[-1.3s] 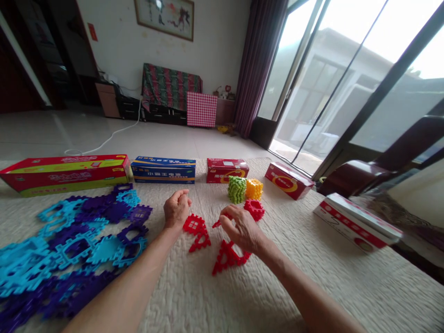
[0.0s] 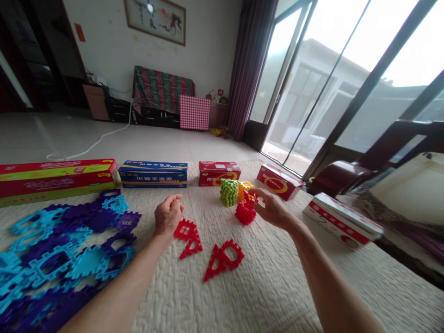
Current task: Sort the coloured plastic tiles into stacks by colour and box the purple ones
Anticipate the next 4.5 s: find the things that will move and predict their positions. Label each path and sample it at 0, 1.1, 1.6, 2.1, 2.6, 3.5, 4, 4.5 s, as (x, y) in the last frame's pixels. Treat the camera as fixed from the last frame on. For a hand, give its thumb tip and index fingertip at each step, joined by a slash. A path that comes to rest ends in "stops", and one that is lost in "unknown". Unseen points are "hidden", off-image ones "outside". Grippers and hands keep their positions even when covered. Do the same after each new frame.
red square lattice tile: (250, 198) (243, 206) (247, 206) (247, 206) (247, 206) hidden hidden hidden
red square tile with large hole: (232, 253) (232, 253) (232, 253) (230, 249) (216, 245) (248, 203) stops
left hand: (178, 203)/(182, 197) (178, 203)/(183, 198) (178, 203)/(183, 198) (179, 204)/(184, 199) (179, 204)/(184, 199) (180, 204)/(185, 199) (169, 200)/(172, 192) (169, 200)/(172, 192)
right hand: (256, 204)/(248, 193) (240, 213)/(240, 198) (237, 235)/(226, 224) (239, 253)/(221, 252) (226, 252)/(216, 232) (246, 205)/(250, 198) (191, 237)/(188, 223) (192, 236)/(188, 226)

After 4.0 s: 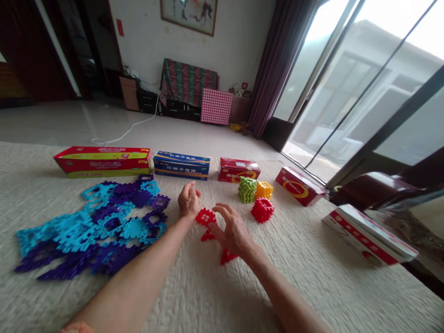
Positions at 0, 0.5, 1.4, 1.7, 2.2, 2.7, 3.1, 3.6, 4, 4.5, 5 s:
red square window tile: (205, 217) (209, 215) (231, 211) (235, 210) (265, 202) stops
red triangle tile: (228, 256) (228, 256) (228, 256) (228, 256) (228, 256) (229, 250) (231, 243) (232, 218) (230, 216) (228, 218) (233, 218)
left hand: (193, 190)/(196, 183) (194, 190)/(196, 183) (196, 191)/(199, 185) (197, 191)/(199, 185) (197, 191)/(199, 185) (197, 191)/(200, 185) (198, 191)/(201, 186) stops
right hand: (212, 224)/(210, 212) (212, 224)/(209, 215) (237, 221)/(227, 207) (236, 215)/(233, 205) (265, 204)/(267, 193) (236, 261)/(229, 240) (240, 249)/(230, 246) (250, 223)/(236, 209) (231, 220)/(231, 210) (226, 221)/(228, 220) (229, 224)/(232, 218)

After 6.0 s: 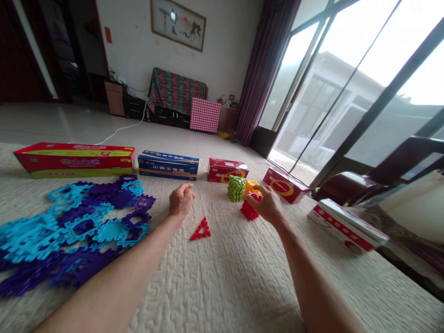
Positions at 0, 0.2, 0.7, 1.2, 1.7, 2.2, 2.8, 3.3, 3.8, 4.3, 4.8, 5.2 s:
red triangle tile: (202, 229) (202, 229) (199, 230) (216, 224) (214, 223) (256, 193) (254, 197) stops
light blue solid tile: (111, 230) (111, 230) (111, 230) (111, 230) (111, 230) (111, 230) (111, 230) (111, 230) (111, 230) (111, 230) (111, 230) (119, 242)
light blue frame tile: (135, 234) (135, 234) (135, 234) (135, 234) (135, 234) (135, 234) (135, 234) (135, 234) hidden hidden hidden (139, 245)
left hand: (189, 192)/(194, 187) (188, 191)/(193, 187) (188, 191)/(192, 185) (188, 191)/(193, 186) (189, 191)/(194, 186) (189, 191)/(193, 187) (189, 192)/(193, 187) (187, 196)/(194, 192) (161, 222)/(173, 210) (148, 223)/(152, 219) (116, 216)/(126, 201) (115, 220)/(126, 203)
right hand: (249, 195)/(253, 189) (243, 194)/(241, 190) (193, 240)/(198, 226) (224, 226)/(209, 216) (208, 229)/(212, 224) (249, 194)/(250, 188) (263, 183)/(259, 182) (208, 218)/(201, 217) (206, 227)/(201, 224) (201, 223)/(199, 219) (130, 259)/(128, 240) (140, 251)/(133, 241)

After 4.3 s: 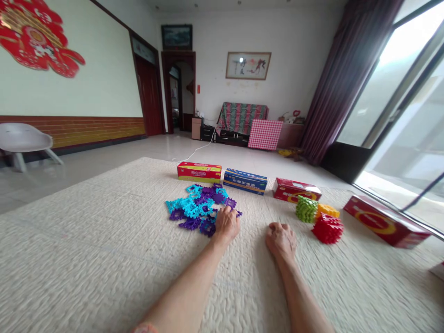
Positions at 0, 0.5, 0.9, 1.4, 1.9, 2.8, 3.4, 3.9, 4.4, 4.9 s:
light blue solid tile: (225, 216) (225, 216) (229, 221) (240, 212) (242, 213) (252, 219) (256, 223) (259, 219) stops
light blue frame tile: hidden hidden (237, 227) (248, 221) hidden hidden (274, 228) (265, 221) stops
bunch of light blue tiles: (184, 206) (184, 206) (184, 206) (184, 206) (184, 206) (184, 206) (184, 206) (192, 208) (199, 209) (206, 201)
left hand: (237, 217)/(237, 215) (219, 207)/(223, 200) (218, 209)/(223, 201) (222, 208)/(225, 203) (237, 219)/(243, 219) (235, 217)/(242, 209) (227, 203)/(233, 199) (183, 200)/(181, 194) (185, 202)/(187, 195) (204, 196)/(208, 188)
right hand: (273, 229)/(270, 226) (232, 233)/(230, 222) (238, 230)/(234, 223) (247, 227)/(244, 215) (246, 225)/(242, 223) (253, 224)/(252, 225) (253, 222)/(248, 219) (222, 231)/(220, 220) (203, 231)/(204, 219) (218, 223)/(220, 212)

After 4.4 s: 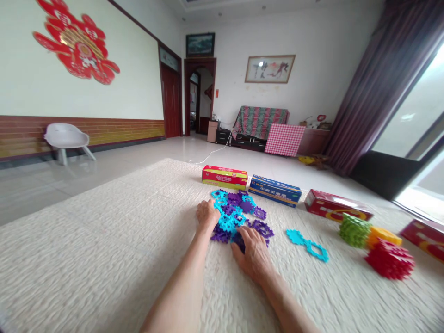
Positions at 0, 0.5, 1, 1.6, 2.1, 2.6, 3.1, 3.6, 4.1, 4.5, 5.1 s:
bunch of light blue tiles: (225, 217) (236, 211) (251, 222) (259, 220) (263, 221) (269, 226) (302, 238) (305, 241) stops
small bunch of light blue tiles: hidden hidden hidden hidden hidden (231, 224) (241, 226) (241, 221) (236, 212) (240, 215) (261, 217)
left hand: (212, 209)/(213, 201) (233, 204)/(238, 196) (247, 215)/(250, 206) (250, 215)/(250, 206) (259, 220)/(260, 210) (264, 216)/(265, 210) (240, 216)/(243, 211) (237, 229)/(241, 224) (234, 216)/(237, 215) (238, 205)/(238, 205) (261, 225)/(260, 207)
right hand: (234, 244)/(235, 230) (251, 237)/(252, 224) (254, 232)/(259, 220) (265, 226)/(269, 215) (264, 224)/(271, 212) (270, 225)/(275, 215) (306, 227)/(321, 216) (248, 245)/(240, 240) (243, 245)/(239, 243) (252, 227)/(247, 224) (271, 221)/(265, 219)

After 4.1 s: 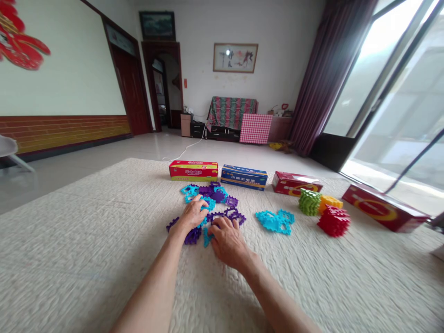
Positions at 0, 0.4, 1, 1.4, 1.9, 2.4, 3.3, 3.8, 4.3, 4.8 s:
small bunch of light blue tiles: (207, 205) (209, 207) (231, 206) (236, 205) (274, 216) stops
light blue tile with round hole: hidden (195, 219) (195, 219) (196, 221) (197, 222) (202, 217) (231, 211) (265, 227) stops
left hand: (205, 210)/(209, 208) (207, 198)/(208, 198) (230, 214)/(229, 196) (222, 207)/(225, 194) (200, 210)/(200, 204) (199, 224)/(202, 214) (230, 219)/(235, 197) (202, 203)/(207, 198) (191, 195)/(197, 186) (192, 197)/(200, 187)
right hand: (213, 238)/(209, 236) (219, 218)/(215, 216) (238, 208)/(233, 207) (237, 207)/(235, 207) (275, 206)/(277, 196) (228, 225)/(221, 217) (233, 210)/(235, 205) (273, 202)/(280, 195) (230, 222)/(227, 213) (231, 220)/(226, 217)

